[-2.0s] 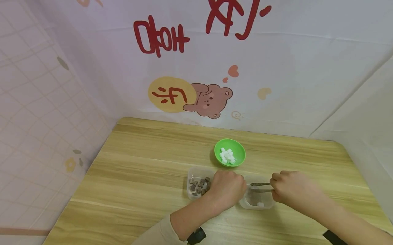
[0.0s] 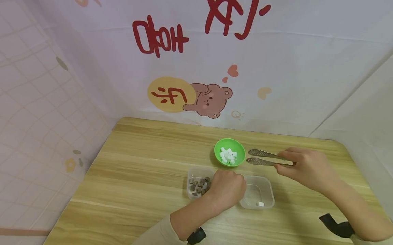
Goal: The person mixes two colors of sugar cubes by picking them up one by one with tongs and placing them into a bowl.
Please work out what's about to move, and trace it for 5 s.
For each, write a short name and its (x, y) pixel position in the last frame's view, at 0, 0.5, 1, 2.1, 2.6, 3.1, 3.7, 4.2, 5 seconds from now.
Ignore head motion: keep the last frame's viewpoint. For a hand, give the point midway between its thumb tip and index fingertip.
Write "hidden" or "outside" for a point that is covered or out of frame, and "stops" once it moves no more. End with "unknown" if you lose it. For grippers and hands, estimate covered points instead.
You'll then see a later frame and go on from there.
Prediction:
metal tongs: (272, 160) (281, 173) (278, 179) (267, 191) (269, 190) (279, 183) (279, 162) (266, 157) (256, 156)
white sugar cube: (260, 204) (260, 204) (260, 204) hidden hidden (256, 182) (255, 155) (244, 150) hidden
left hand: (239, 188) (240, 188) (239, 188) (238, 188) (239, 188) (238, 187) (240, 184) (230, 169) (195, 167)
right hand: (278, 163) (286, 176) (287, 183) (282, 191) (281, 194) (287, 186) (289, 168) (274, 161) (262, 160)

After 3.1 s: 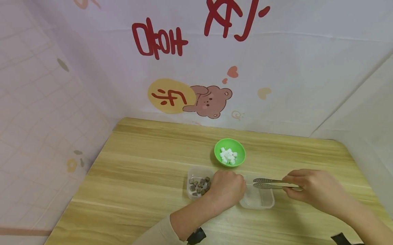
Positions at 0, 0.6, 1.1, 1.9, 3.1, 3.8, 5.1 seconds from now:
metal tongs: (278, 184) (278, 164) (265, 159) (255, 158) (234, 171) (219, 179) (217, 174)
white sugar cube: (255, 184) (254, 157) (244, 151) hidden hidden hidden hidden
left hand: (238, 189) (239, 185) (229, 171) (195, 168) (188, 178) stops
right hand: (286, 187) (288, 170) (273, 163) (262, 161) (238, 173) (231, 181) (229, 176)

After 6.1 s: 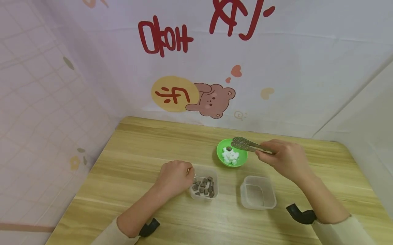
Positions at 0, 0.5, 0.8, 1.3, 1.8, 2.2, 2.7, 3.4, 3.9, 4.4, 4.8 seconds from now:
metal tongs: (254, 147) (247, 151) (238, 159) (222, 169) (216, 172) (211, 178) (212, 179) (230, 164) (248, 153) (249, 156) (237, 166)
brown sugar cube: (229, 148) (222, 156) stops
brown sugar cube: hidden hidden hidden hidden hidden hidden hidden (209, 164) (229, 149) stops
right hand: (261, 152) (254, 156) (244, 164) (227, 172) (222, 177) (221, 181) (223, 182) (238, 168) (256, 159) (256, 163) (243, 172)

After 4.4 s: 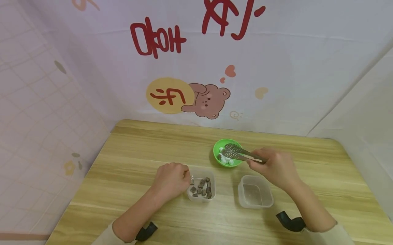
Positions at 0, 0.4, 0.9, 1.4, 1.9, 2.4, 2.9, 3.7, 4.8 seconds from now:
metal tongs: (244, 155) (233, 165) (220, 177) (211, 183) (208, 184) (205, 185) (207, 184) (228, 163) (245, 153)
right hand: (252, 161) (239, 171) (224, 179) (220, 187) (217, 188) (216, 188) (217, 187) (235, 169) (251, 158)

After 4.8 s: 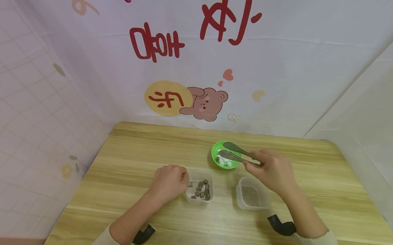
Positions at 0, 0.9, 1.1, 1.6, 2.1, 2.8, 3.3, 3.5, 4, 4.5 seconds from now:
metal tongs: (243, 155) (215, 180) (212, 182) (204, 182) (206, 182) (230, 161) (245, 154) (247, 154) (243, 158) (236, 164)
brown sugar cube: hidden hidden hidden hidden hidden (209, 157) (227, 150) (220, 156) stops
right hand: (248, 160) (219, 183) (219, 187) (212, 186) (213, 185) (236, 167) (252, 159) (254, 158) (251, 162) (239, 168)

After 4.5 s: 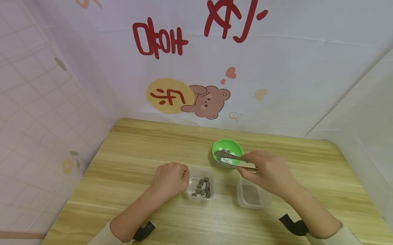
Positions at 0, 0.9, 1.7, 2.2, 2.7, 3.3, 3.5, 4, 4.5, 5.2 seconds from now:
metal tongs: (238, 163) (216, 181) (209, 183) (213, 180) (228, 164) (248, 151) (251, 152) (248, 154) (236, 163) (222, 176)
brown sugar cube: hidden hidden hidden (197, 183) (208, 164) (231, 148) (232, 153) stops
right hand: (241, 167) (225, 185) (221, 185) (222, 183) (235, 168) (256, 157) (259, 158) (255, 158) (241, 166) (231, 180)

